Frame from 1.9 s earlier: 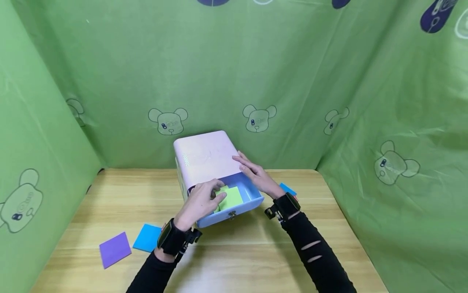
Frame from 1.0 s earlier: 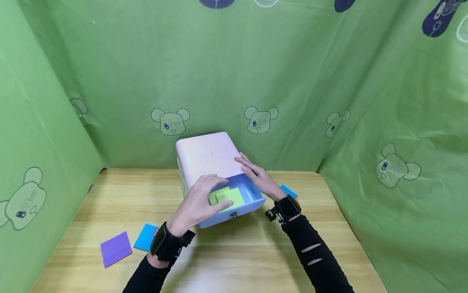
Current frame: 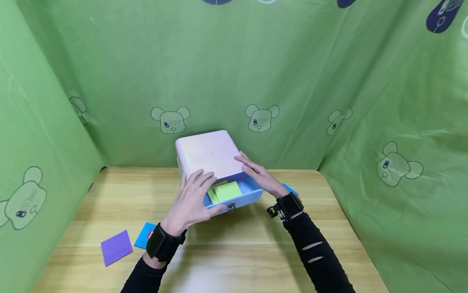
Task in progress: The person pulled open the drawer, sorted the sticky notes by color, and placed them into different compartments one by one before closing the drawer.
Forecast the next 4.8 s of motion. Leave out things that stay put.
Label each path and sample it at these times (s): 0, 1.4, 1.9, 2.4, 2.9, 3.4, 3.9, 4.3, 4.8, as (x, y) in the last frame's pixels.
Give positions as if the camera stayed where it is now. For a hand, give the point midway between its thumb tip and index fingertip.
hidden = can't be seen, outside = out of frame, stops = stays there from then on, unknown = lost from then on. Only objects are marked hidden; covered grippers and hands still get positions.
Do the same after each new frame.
light blue drawer: (230, 196) (222, 184) stops
left hand: (232, 192) (226, 180) (224, 176) stops
right hand: (250, 162) (249, 168) (249, 165) (249, 164) (261, 162) (243, 197) (229, 206) (229, 207) (229, 210)

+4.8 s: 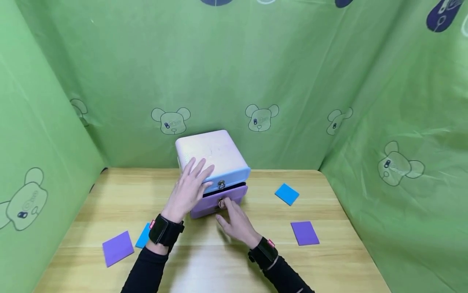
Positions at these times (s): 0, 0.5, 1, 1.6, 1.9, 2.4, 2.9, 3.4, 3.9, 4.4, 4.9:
purple drawer: (220, 199) (221, 200) (223, 204) (224, 209) stops
right hand: (230, 210) (231, 218) (235, 227) (238, 234) (240, 237) (241, 240) (243, 239) (269, 212) (291, 186) (296, 180) (297, 183)

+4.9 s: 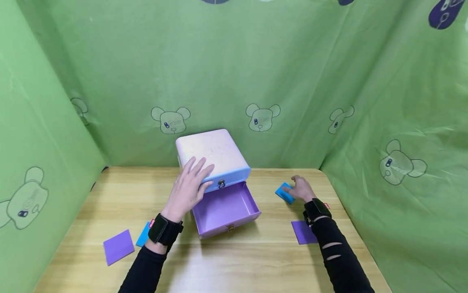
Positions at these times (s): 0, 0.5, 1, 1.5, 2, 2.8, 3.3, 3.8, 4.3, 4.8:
blue sticky note pad: (287, 193) (287, 193) (287, 193) (288, 194) (289, 195) (289, 187) (287, 179) (282, 172) (276, 167) (264, 166)
right hand: (298, 182) (299, 188) (299, 195) (301, 193) (306, 190) (308, 182) (305, 174) (299, 167) (294, 161) (282, 160)

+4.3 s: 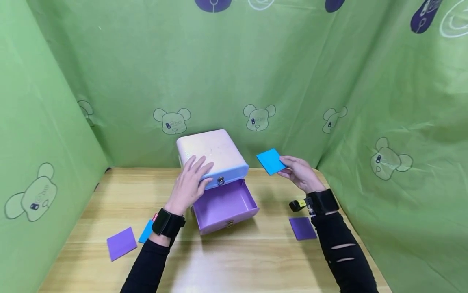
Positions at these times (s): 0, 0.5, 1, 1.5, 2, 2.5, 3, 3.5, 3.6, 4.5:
blue sticky note pad: (271, 162) (260, 161) (248, 168) (238, 181) (230, 194) (228, 202) (226, 205) stops
right hand: (290, 159) (278, 157) (266, 164) (256, 175) (247, 187) (244, 195) (243, 197) (243, 196) (243, 195) (250, 165)

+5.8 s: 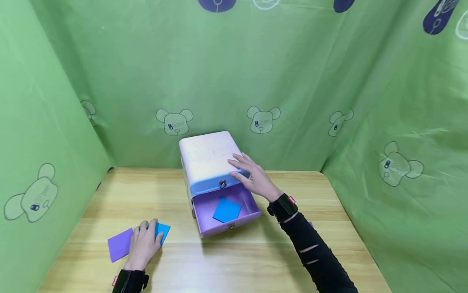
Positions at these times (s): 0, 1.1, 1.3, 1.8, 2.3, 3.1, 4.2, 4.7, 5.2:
blue sticky note pad: (158, 234) (161, 238) (162, 239) (161, 238) (160, 231) (162, 213) (196, 211) (210, 209) (218, 210)
left hand: (172, 224) (172, 227) (169, 226) (169, 228) (168, 221) (167, 206) (201, 203) (215, 202) (225, 204)

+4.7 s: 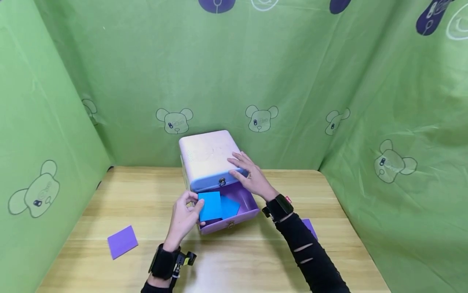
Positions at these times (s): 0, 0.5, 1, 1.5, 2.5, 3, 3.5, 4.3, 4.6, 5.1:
blue sticky note pad: (210, 206) (217, 206) (223, 206) (226, 206) (227, 206) (227, 205) (226, 201) stops
left hand: (214, 199) (224, 201) (231, 201) (234, 201) (234, 200) (235, 200) (234, 204) (229, 209) (228, 209) (224, 200)

